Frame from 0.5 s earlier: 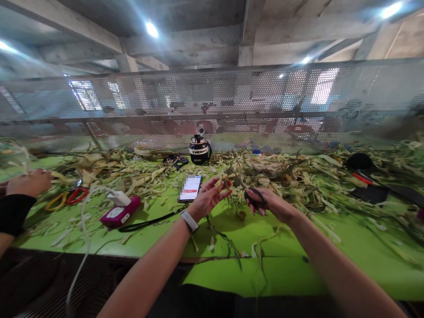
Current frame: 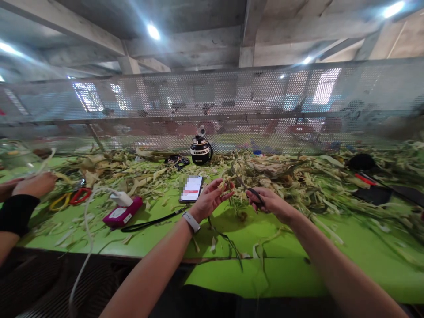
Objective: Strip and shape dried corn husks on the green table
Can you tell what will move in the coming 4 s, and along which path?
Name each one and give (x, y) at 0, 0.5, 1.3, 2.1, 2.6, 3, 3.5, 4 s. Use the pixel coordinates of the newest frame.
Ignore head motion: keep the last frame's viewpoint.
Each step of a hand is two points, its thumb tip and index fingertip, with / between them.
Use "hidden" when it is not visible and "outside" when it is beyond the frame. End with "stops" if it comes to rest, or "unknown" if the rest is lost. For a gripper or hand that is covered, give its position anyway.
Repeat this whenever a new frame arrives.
black-handled scissors: (248, 192) (250, 190) (245, 195) (253, 187) (250, 192) (248, 194) (255, 186) (263, 199)
left hand: (224, 189)/(223, 182) (226, 188)/(227, 182) (229, 189)/(230, 186) (227, 186)/(225, 183) (227, 188)/(228, 184) (229, 191)/(231, 187) (228, 188)/(228, 185) (225, 184)/(224, 181)
right hand: (246, 191)/(251, 203) (245, 192)/(253, 201) (245, 199)/(251, 209) (256, 187)/(256, 202) (252, 192)/(255, 208) (250, 192)/(253, 209) (251, 189)/(256, 199) (264, 204)/(264, 199)

